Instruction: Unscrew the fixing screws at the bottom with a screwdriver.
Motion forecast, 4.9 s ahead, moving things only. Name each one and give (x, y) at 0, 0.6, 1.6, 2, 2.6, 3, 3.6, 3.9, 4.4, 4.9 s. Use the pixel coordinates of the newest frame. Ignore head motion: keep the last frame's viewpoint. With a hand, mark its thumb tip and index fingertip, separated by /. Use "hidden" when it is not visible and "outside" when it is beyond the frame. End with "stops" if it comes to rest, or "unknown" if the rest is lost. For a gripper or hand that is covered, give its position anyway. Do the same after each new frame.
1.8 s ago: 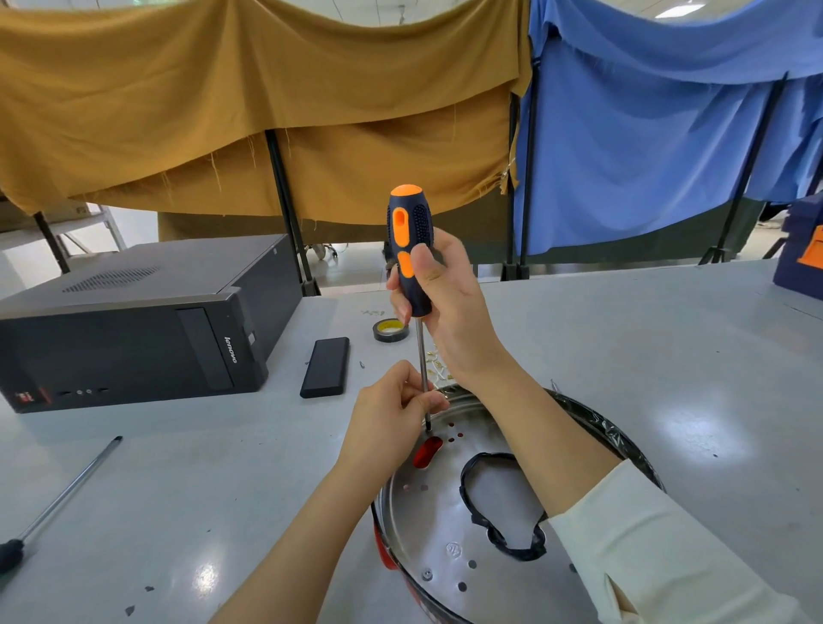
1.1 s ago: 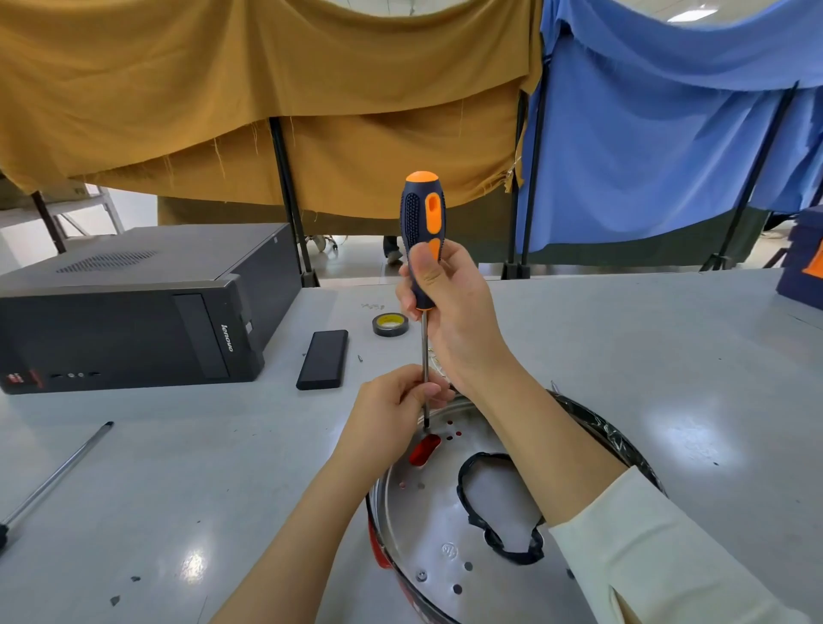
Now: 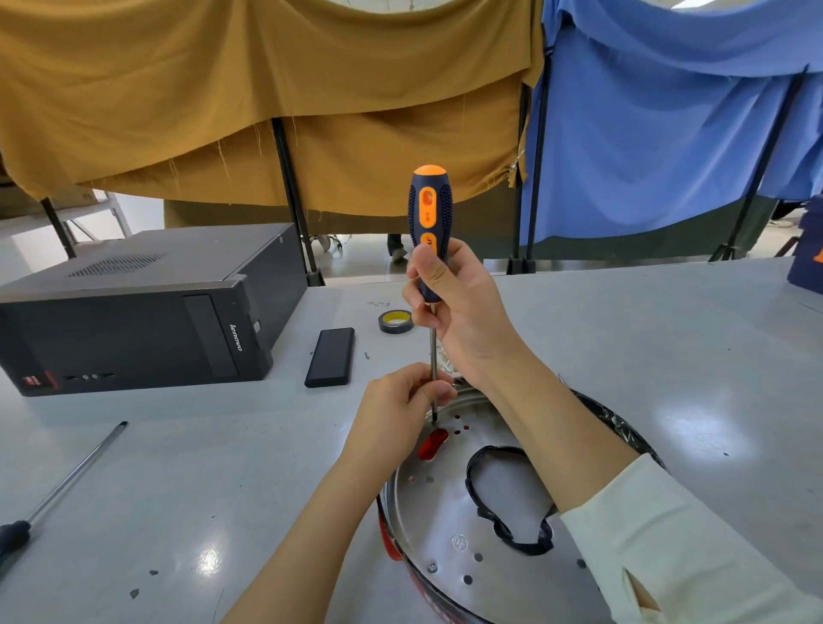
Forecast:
left hand: (439, 378)/(454, 385) (445, 378)/(455, 384) (448, 382)/(454, 389) (448, 382)/(454, 387) (449, 384)/(453, 388) (449, 385)/(453, 389) (449, 386)/(453, 388) (449, 388)/(452, 386) (446, 390)/(453, 386) (446, 407)/(454, 384)
right hand: (414, 245)/(411, 249) (424, 244)/(420, 257) (433, 242)/(415, 256) (439, 241)/(420, 256) (447, 234)/(398, 254) (455, 228)/(405, 260) (446, 235)/(419, 244) (456, 232)/(401, 249) (463, 225)/(409, 247) (462, 225)/(410, 240)

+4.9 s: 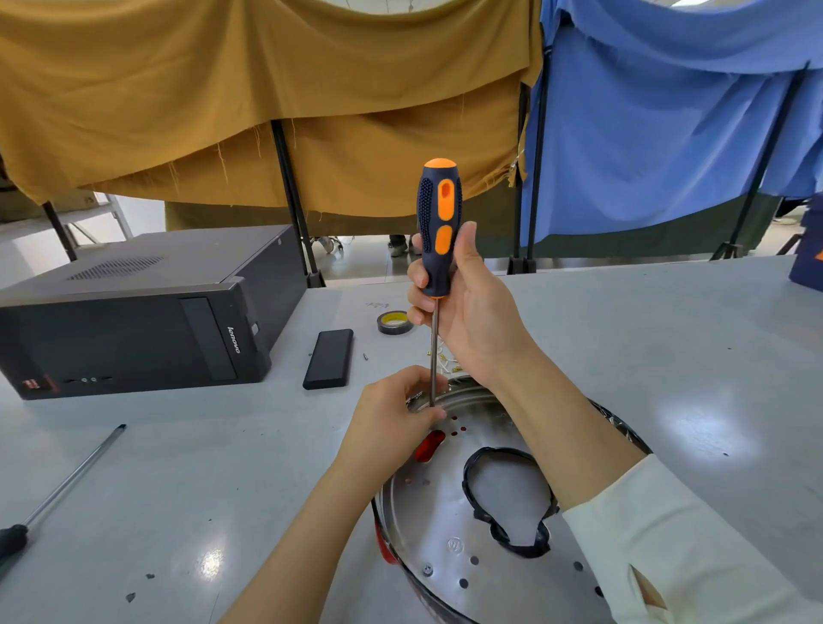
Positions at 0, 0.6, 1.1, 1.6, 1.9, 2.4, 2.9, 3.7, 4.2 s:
navy and orange screwdriver: (438, 262) (440, 261) (435, 260) (434, 259) (434, 258) (431, 259) (430, 258) (450, 257) (486, 250)
round red and metal cooker base: (516, 509) (516, 509) (515, 510) (514, 509) (515, 509) (515, 510) (514, 510) (511, 506) (512, 491)
small metal screw: (432, 423) (432, 423) (432, 423) (432, 423) (432, 423) (432, 423) (432, 423) (429, 417) (419, 389)
left hand: (443, 409)/(450, 385) (469, 445)/(458, 380) (464, 439)/(455, 381) (461, 436)/(455, 382) (461, 435)/(456, 382) (454, 430)/(454, 384) (437, 421)/(452, 382) (431, 416)/(452, 391) (431, 387)/(451, 377)
right hand: (456, 226)/(405, 242) (438, 239)/(428, 246) (440, 234)/(415, 254) (451, 232)/(404, 255) (440, 237)/(412, 256) (445, 237)/(402, 260) (444, 240)/(397, 263) (440, 244)/(433, 246) (451, 229)/(436, 259)

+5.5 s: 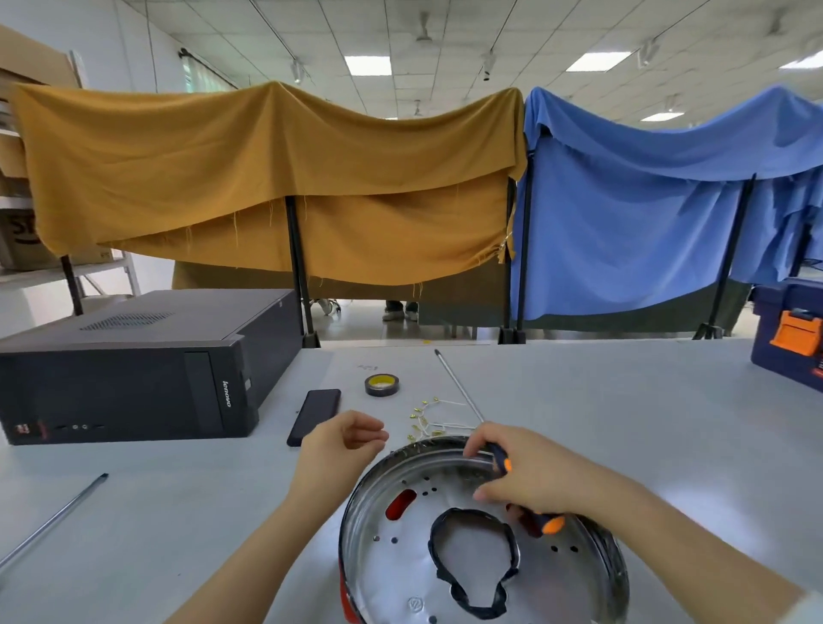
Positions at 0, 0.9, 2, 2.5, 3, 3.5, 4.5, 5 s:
navy and orange screwdriver: (499, 457) (470, 464) (539, 446) (543, 449) (536, 430) (535, 426) (479, 347) (467, 338)
round red and metal cooker base: (481, 558) (474, 551) (475, 578) (469, 589) (476, 590) (482, 593) (487, 592) (489, 592)
left hand: (379, 441)/(382, 429) (382, 419)/(383, 420) (389, 485)/(399, 444) (362, 506)/(367, 460) (383, 478)/(399, 462) (384, 484)/(408, 450) (402, 477)/(428, 448) (403, 474)/(446, 443)
right hand: (475, 492)/(464, 458) (451, 469)/(447, 463) (511, 464)/(503, 451) (544, 484)/(530, 467) (514, 475)/(520, 457) (515, 459)/(517, 452) (457, 363)/(474, 348) (442, 345)/(452, 337)

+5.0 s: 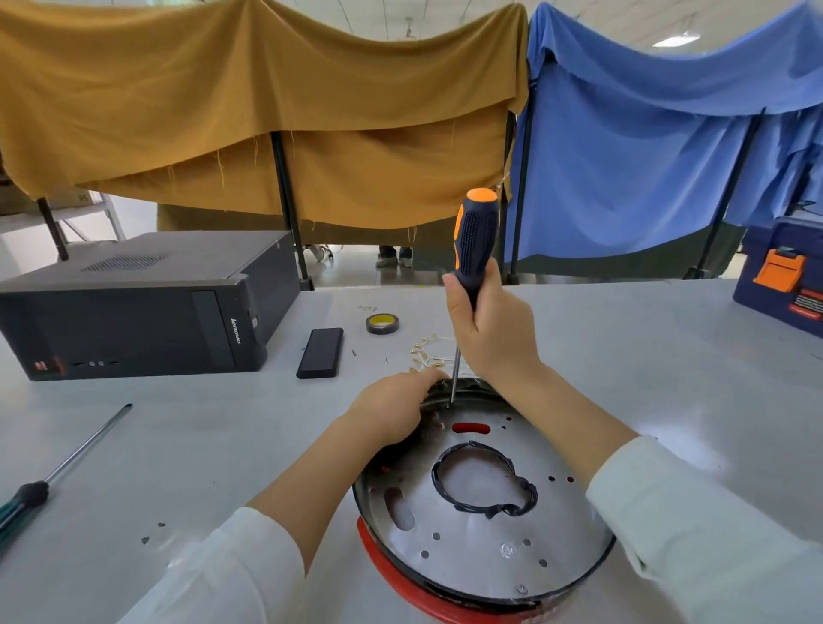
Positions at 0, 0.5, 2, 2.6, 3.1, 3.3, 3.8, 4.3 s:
navy and orange screwdriver: (471, 270) (487, 274) (483, 282) (480, 281) (467, 272) (466, 272) (451, 270) (457, 267)
left hand: (408, 398)/(447, 371) (408, 397)/(453, 364) (445, 388)/(453, 394) (445, 385)/(451, 393) (448, 385)/(452, 395) (448, 375)/(454, 380) (446, 374)/(455, 387) (445, 377)/(452, 394)
right hand: (448, 276)/(456, 270) (464, 278)/(467, 271) (461, 282)/(468, 283) (457, 279)/(467, 287) (444, 270)/(456, 280) (443, 270)/(453, 283) (429, 274)/(441, 296) (435, 276)/(445, 274)

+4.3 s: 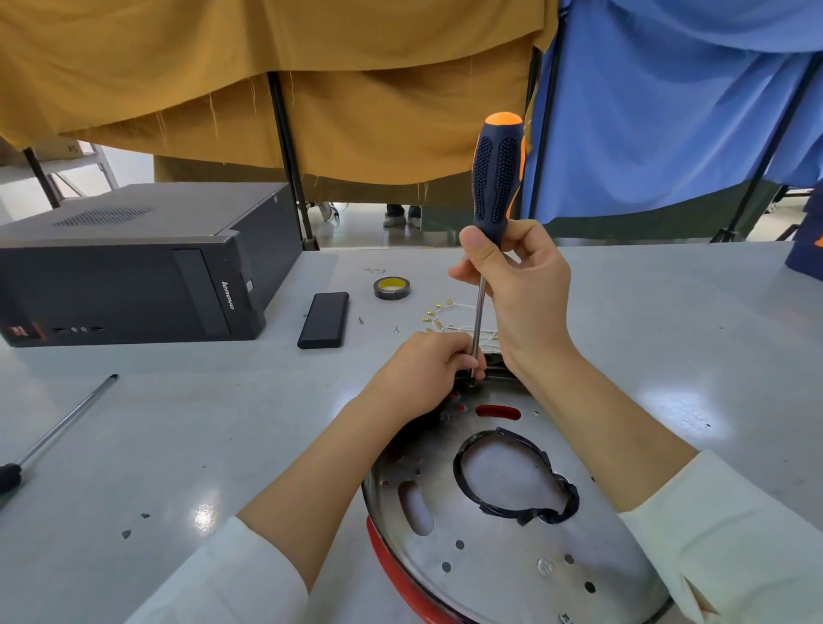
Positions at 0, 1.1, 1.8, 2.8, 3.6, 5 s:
navy and orange screwdriver: (491, 221) (513, 205) (524, 214) (488, 212) (487, 233) (496, 230)
left hand: (467, 353)/(475, 373) (477, 362)/(479, 369) (455, 372)/(473, 346) (446, 374)/(468, 346) (446, 370)/(465, 350) (451, 372)/(471, 340)
right hand: (463, 232)/(476, 230) (460, 208)/(510, 233) (473, 203)/(524, 218) (440, 185)/(467, 206) (499, 198)/(457, 209) (519, 211)/(464, 240)

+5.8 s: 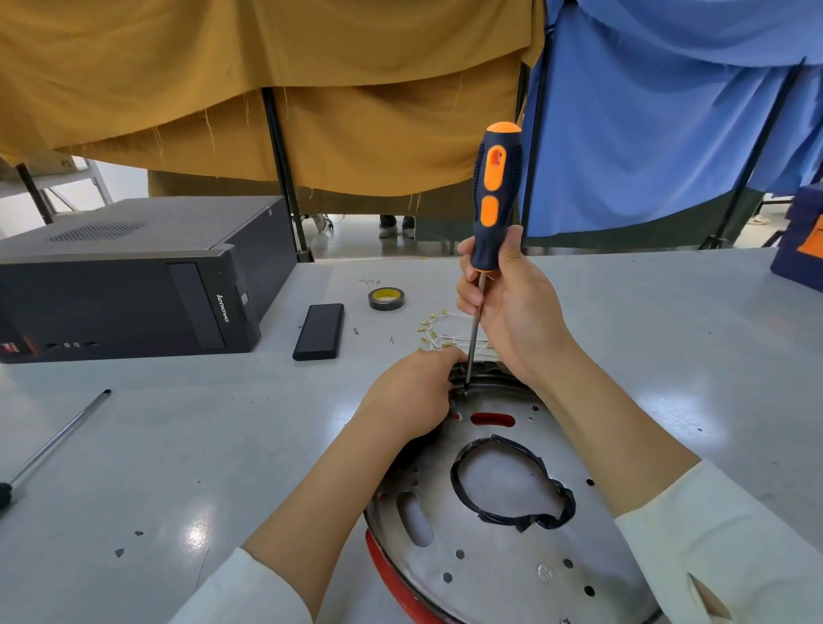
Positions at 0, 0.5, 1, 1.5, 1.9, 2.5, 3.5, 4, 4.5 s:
left hand: (444, 374)/(465, 348) (445, 375)/(463, 346) (446, 373)/(464, 345) (445, 377)/(465, 349) (447, 377)/(463, 348) (445, 375)/(465, 346) (446, 382)/(462, 375) (467, 386)/(462, 385) (467, 376)/(457, 380)
right hand: (507, 228)/(457, 248) (511, 227)/(453, 247) (490, 228)/(465, 247) (476, 237)/(478, 247) (479, 235)/(477, 249) (485, 237)/(466, 239) (502, 226)/(449, 248) (494, 240)/(453, 245) (502, 224)/(466, 237)

